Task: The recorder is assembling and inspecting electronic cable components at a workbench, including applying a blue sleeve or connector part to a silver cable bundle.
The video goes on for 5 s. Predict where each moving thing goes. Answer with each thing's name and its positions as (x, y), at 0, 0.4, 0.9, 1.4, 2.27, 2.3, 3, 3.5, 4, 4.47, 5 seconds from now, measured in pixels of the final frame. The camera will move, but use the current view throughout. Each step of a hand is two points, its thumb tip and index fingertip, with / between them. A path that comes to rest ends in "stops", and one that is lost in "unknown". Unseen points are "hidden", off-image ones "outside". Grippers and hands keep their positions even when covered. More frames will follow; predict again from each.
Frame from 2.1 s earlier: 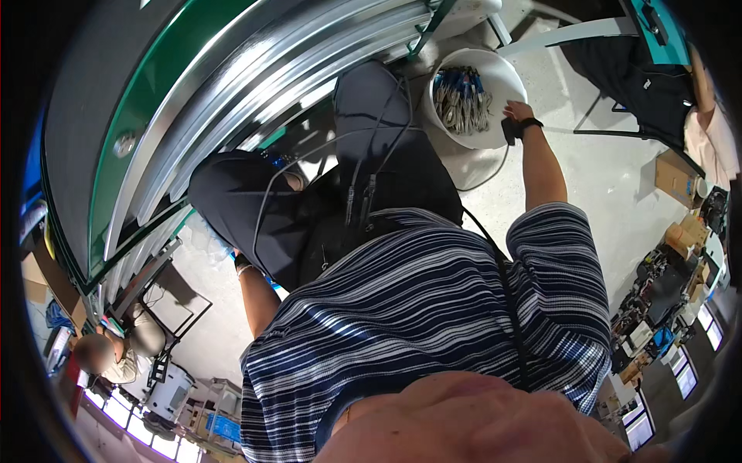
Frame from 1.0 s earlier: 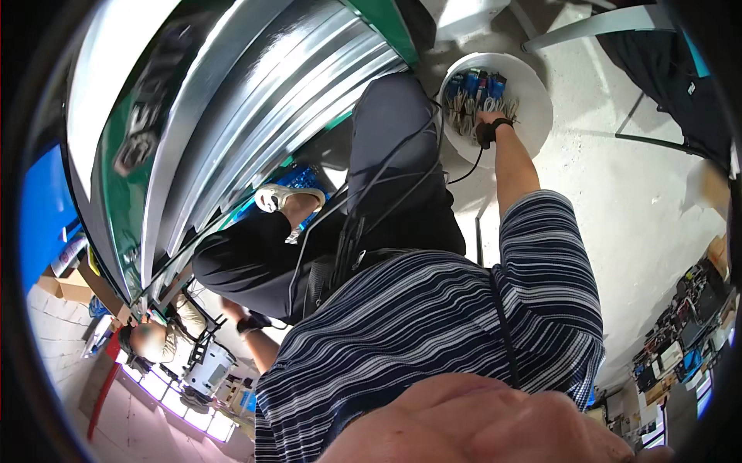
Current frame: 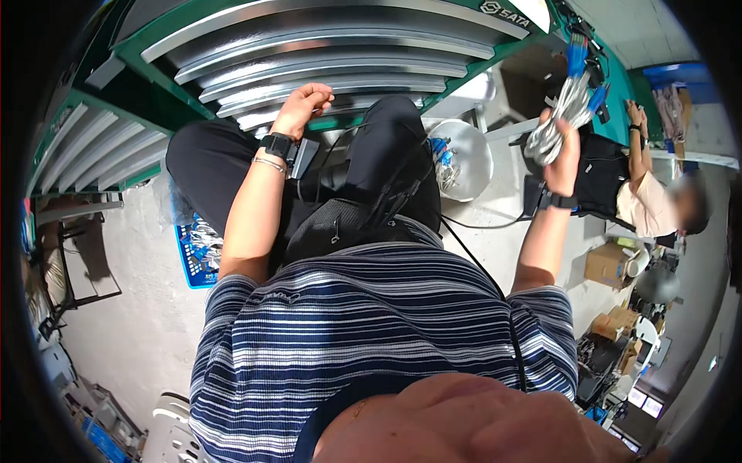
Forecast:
bunch of silver cables with blue connectors: (565, 110) outside outside outside stops
coiled silver cable with blue connector: hidden hidden outside (386, 110) (394, 127) (393, 126) (393, 125) (401, 133) (399, 130) stops
left hand: (325, 93)/(328, 90) (324, 97)/(327, 95) (318, 73)/(332, 77) (340, 92)/(356, 84) (362, 111)/(365, 104) (362, 110)/(363, 103) (326, 90)/(326, 84) (339, 98)/(352, 91) (350, 107)/(361, 102) stops
right hand: (555, 119)/(543, 112) outside outside (391, 128)/(392, 113) (379, 134)/(386, 125) (378, 133)/(386, 124) (388, 125)/(397, 134) (397, 134)/(391, 137) (397, 127)/(393, 131) stops

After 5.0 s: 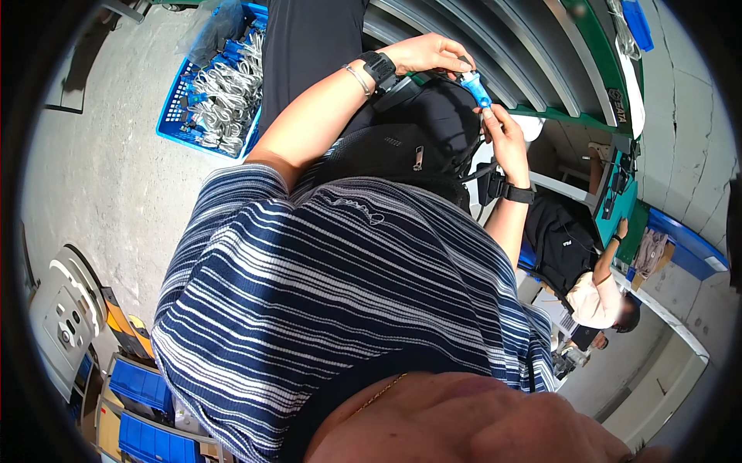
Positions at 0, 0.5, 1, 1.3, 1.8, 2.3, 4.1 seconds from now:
coiled silver cable with blue connector: (486, 111) (484, 110) (501, 114) (518, 99) (508, 88) (504, 94) (489, 91)
left hand: (469, 68)/(474, 70) (466, 71)/(470, 73) (469, 42)/(475, 46) (478, 62)/(484, 72) (477, 67)/(474, 70) (479, 67)/(474, 82) (475, 91)/(473, 95)
right hand: (484, 111)/(476, 112) (481, 107)/(474, 112) (504, 100)/(488, 99) (565, 98)/(547, 77) (537, 96)/(528, 80) (522, 99)/(526, 89) (513, 97)/(503, 88)

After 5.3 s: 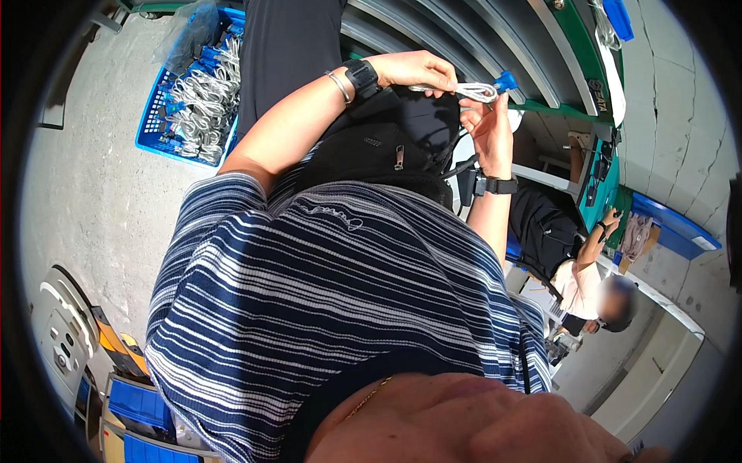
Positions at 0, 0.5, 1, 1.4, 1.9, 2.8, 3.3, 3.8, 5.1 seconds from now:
coiled silver cable with blue connector: (470, 90) (477, 96) (475, 89) (474, 95) (475, 93) (481, 93) (475, 99) (475, 100) (504, 47)
left hand: (454, 90)/(450, 94) (454, 92)/(453, 90) (442, 90)/(444, 78) (448, 106)/(443, 103) (446, 104)/(439, 90) (450, 94)/(445, 75) (467, 81)/(443, 109) (462, 66)/(461, 63) (471, 74)/(483, 68)
right hand: (500, 94)/(474, 88) (495, 99)/(486, 91) (501, 93)/(483, 86) (499, 95)/(476, 85) (506, 95)/(475, 81) (516, 99)/(495, 81) (511, 97)/(490, 92) (468, 93)/(463, 92) (505, 93)/(517, 64)

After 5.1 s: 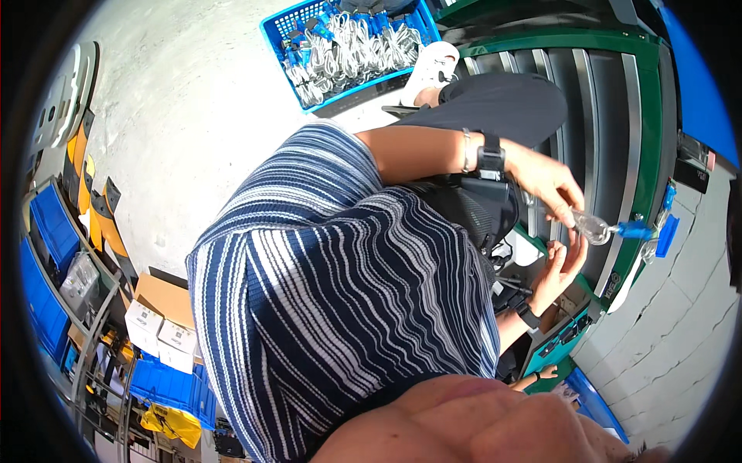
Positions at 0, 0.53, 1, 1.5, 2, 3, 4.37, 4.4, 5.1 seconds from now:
coiled silver cable with blue connector: (592, 227) (385, 42) (398, 45) hidden hidden hidden hidden hidden hidden
coiled silver cable with blue connector: hidden hidden hidden hidden hidden (663, 224) (557, 243) (558, 245) (535, 277)
left hand: (567, 230)/(571, 229) (402, 50)/(403, 48) (389, 55)/(387, 54) (383, 61)/(379, 54) (385, 72)/(384, 77) (384, 73)/(387, 73) (551, 272)/(560, 264) (553, 274)/(558, 269) (519, 257)/(539, 254)
right hand: (563, 248)/(582, 234) (549, 262)/(551, 252) (551, 262)/(550, 253) (622, 295)/(628, 287) (652, 241)/(655, 238) (655, 235)/(662, 235) (545, 271)/(544, 254) (538, 265)/(535, 246) (538, 297)/(552, 280)

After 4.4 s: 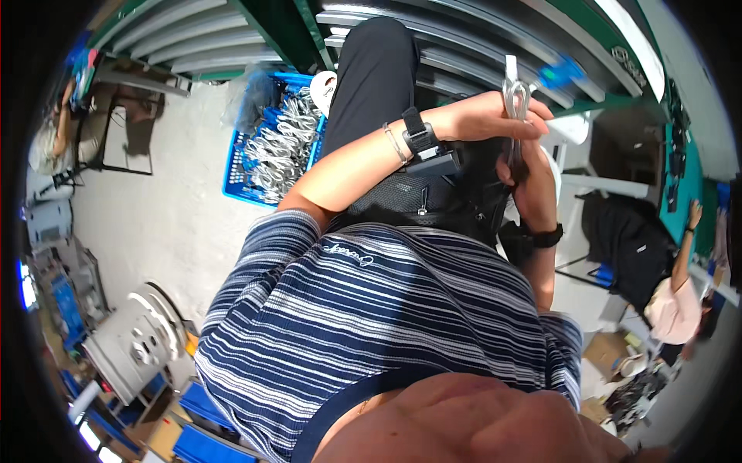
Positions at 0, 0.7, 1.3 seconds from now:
coiled silver cable with blue connector: (517, 102) (511, 163) (509, 177)
left hand: (539, 136)/(551, 121) (474, 164)/(495, 137) (475, 177)/(466, 186)
right hand: (527, 142)/(506, 129) (527, 181)/(523, 148) (515, 191)/(517, 154)

